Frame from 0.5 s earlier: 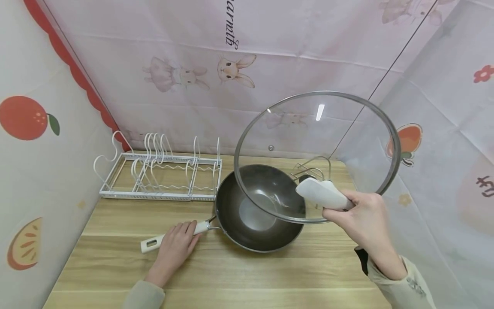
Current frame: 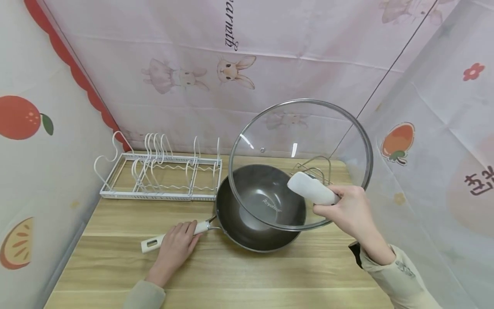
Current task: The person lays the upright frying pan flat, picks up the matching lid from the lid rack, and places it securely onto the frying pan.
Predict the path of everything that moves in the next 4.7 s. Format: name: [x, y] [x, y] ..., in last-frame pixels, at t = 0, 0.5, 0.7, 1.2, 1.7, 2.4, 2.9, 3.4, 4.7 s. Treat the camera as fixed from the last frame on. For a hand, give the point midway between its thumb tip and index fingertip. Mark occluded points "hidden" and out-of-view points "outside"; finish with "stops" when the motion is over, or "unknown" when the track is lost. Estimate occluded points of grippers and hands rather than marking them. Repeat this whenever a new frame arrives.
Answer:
glass lid with white handle: [300, 165] [287, 175] [283, 180] [274, 190] [269, 198] [265, 203] [262, 206] stops
right hand: [316, 202] [306, 206] [301, 207] [291, 210] [285, 212] [278, 214] [274, 214] [272, 213] [271, 209]

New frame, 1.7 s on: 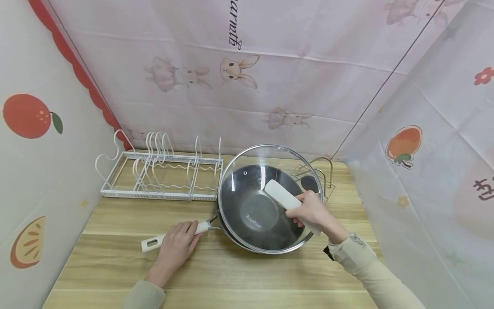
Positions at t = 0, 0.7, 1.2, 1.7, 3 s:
glass lid with white handle: [271, 199] [266, 205] [263, 208] stops
right hand: [287, 214] [280, 215] [275, 215] [273, 215] [273, 211]

